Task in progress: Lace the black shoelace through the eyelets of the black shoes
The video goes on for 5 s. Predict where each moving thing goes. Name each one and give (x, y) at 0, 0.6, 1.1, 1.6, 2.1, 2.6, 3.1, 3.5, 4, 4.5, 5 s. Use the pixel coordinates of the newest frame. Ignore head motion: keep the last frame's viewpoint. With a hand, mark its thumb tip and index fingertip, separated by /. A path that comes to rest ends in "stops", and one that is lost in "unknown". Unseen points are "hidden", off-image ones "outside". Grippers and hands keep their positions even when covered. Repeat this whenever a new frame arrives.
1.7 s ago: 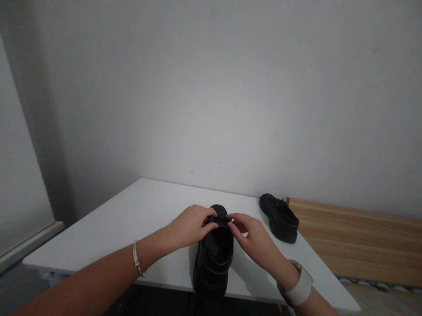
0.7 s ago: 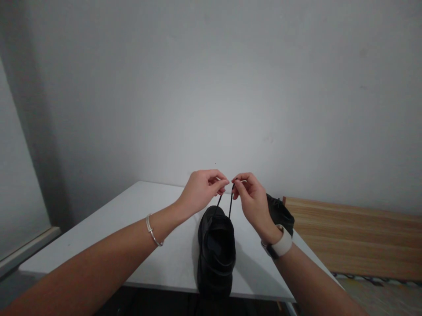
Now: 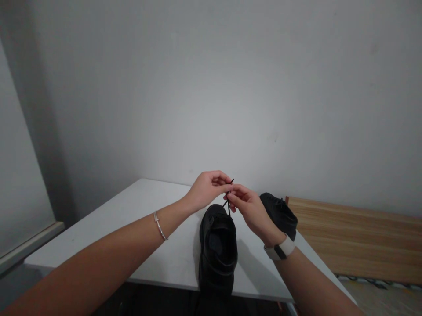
black shoelace: (228, 200) (221, 220) (223, 221) (223, 221) (223, 221) (231, 209) (225, 210) (226, 215) (227, 220) (226, 211) (230, 218)
left hand: (235, 188)/(232, 182) (189, 207)/(190, 208) (207, 224)/(207, 225) (211, 224)/(213, 226) (216, 227)/(220, 228) (221, 199)/(224, 203) (237, 211)/(232, 220) (229, 219)/(229, 224) (219, 221)/(215, 223) (235, 218)/(232, 224) (231, 220)/(225, 220)
right hand: (227, 194)/(225, 190) (257, 213)/(254, 211) (239, 226)/(237, 228) (237, 225)/(234, 227) (233, 226)/(225, 222) (234, 201)/(232, 204) (228, 197)/(227, 201) (229, 209)/(223, 216) (236, 213)/(238, 211) (229, 210)/(228, 204) (237, 218)/(236, 221)

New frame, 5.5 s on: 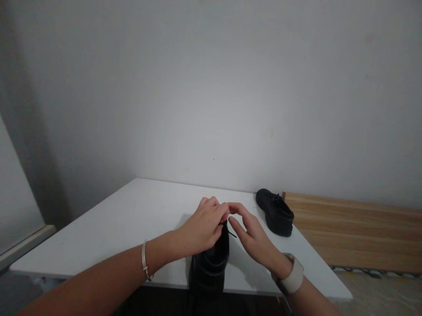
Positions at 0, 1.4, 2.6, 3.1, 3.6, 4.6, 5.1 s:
black leather shoe: (210, 256) (209, 250) (255, 207) stops
black shoelace: (228, 227) (253, 194) stops
left hand: (218, 226)/(223, 225) (201, 218)/(199, 201) (209, 198)/(210, 200) (210, 198)/(215, 212) (250, 247)/(252, 229) (197, 195)/(200, 196) (193, 190)/(191, 199)
right hand: (230, 219)/(223, 212) (207, 258)/(212, 234) (221, 200)/(216, 197) (203, 214)/(200, 212) unknown

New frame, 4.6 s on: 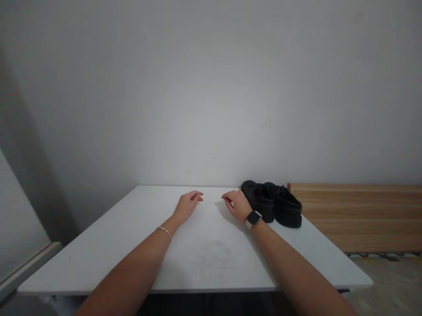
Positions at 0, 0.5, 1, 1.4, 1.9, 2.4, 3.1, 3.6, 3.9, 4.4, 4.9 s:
black leather shoe: (258, 201) (258, 201) (258, 201) (258, 201) (258, 201) (258, 201) (258, 201) (255, 202) (254, 201) (225, 215) (201, 243)
black shoelace: (257, 189) (257, 189) (257, 189) (257, 189) (257, 189) (257, 189) (257, 189) (245, 191) (236, 192) (220, 195) (219, 198)
left hand: (200, 195)/(203, 196) (196, 190)/(195, 199) (197, 191)/(195, 200) (198, 191)/(197, 201) (199, 192)/(197, 201) (200, 191)/(191, 201) (200, 191)/(190, 201) (197, 188)/(191, 202) (199, 189)/(192, 202) (209, 193)/(207, 201) (215, 199)/(214, 204)
right hand: (226, 199)/(222, 199) (228, 199)/(223, 199) (227, 198)/(221, 197) (230, 197)/(223, 194) (236, 193)/(231, 190) (236, 193)/(233, 192) (237, 192)/(234, 191) (256, 184)/(257, 192) (253, 185)/(257, 197) (228, 193)/(233, 207) (201, 219)/(202, 232)

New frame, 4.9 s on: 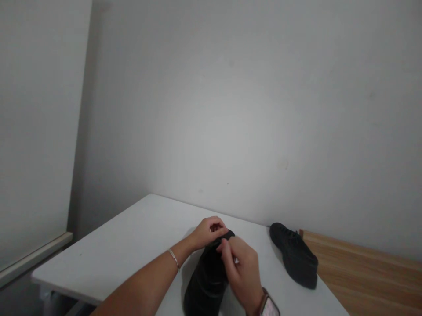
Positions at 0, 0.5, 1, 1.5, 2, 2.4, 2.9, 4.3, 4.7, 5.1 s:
black leather shoe: (210, 274) (212, 269) (218, 269) (223, 258) (220, 267) (221, 268) (214, 272) (222, 276) stops
black shoelace: (232, 227) (231, 230) (229, 233) (228, 236) (231, 236) (236, 235) (232, 233) (230, 239) (233, 238) (233, 236)
left hand: (228, 228)/(225, 233) (227, 249)/(227, 242) (228, 241)/(225, 238) (221, 223)/(222, 234) (222, 236)/(222, 235) (227, 235)/(227, 233) (229, 235)/(220, 232) (225, 232)/(222, 229) (203, 219)/(209, 219) (206, 233)/(210, 239)
right hand: (217, 246)/(214, 261) (236, 218)/(232, 224) (235, 230)/(235, 236) (236, 239)/(233, 237) (236, 233)/(237, 234) (236, 236)/(237, 234) (243, 232)/(246, 237) (237, 238)/(236, 240) (247, 233)/(246, 234) (246, 225)/(243, 224)

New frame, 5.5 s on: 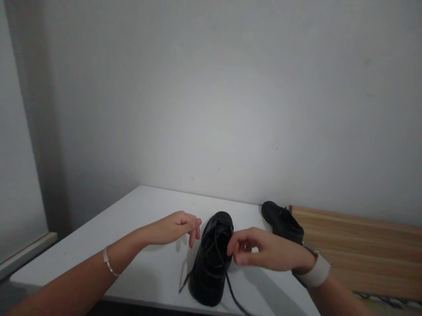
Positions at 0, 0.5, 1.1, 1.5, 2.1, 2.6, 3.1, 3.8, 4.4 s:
black shoelace: (218, 246) (217, 234) (218, 233) (219, 228) (218, 222) (225, 221) (221, 215) (202, 240) (215, 228)
left hand: (203, 225)/(193, 249) (213, 221)/(214, 222) (209, 220)/(207, 221) (214, 218)/(208, 215) (208, 208)/(204, 211) (212, 216)/(201, 229) (215, 212)/(211, 229) (221, 226)/(221, 223) (219, 218)/(216, 220)
right hand: (233, 254)/(231, 255) (228, 225)/(231, 227) (224, 218)/(227, 218) (231, 213)/(231, 207) (235, 220)/(238, 227) (238, 210)/(248, 218) (240, 204)/(233, 205) (229, 225)/(225, 234) (231, 220)/(229, 224)

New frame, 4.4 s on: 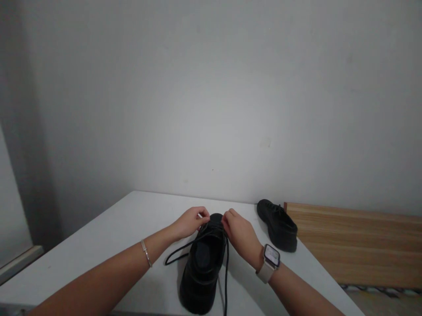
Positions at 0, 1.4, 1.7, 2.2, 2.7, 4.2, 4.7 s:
black shoelace: (208, 230) (213, 221) (202, 220) (194, 214) (187, 215) (221, 219) (223, 211)
left hand: (212, 220)/(209, 222) (206, 204)/(202, 211) (203, 216)/(199, 217) (186, 214)/(186, 218) (180, 188)/(177, 193) (194, 251)/(196, 240) (201, 221)/(201, 220)
right hand: (224, 222)/(222, 226) (228, 215)/(221, 215) (226, 217)/(220, 218) (224, 222)/(222, 223) (228, 232)/(226, 230) (227, 220)/(230, 224) (235, 206)/(235, 208)

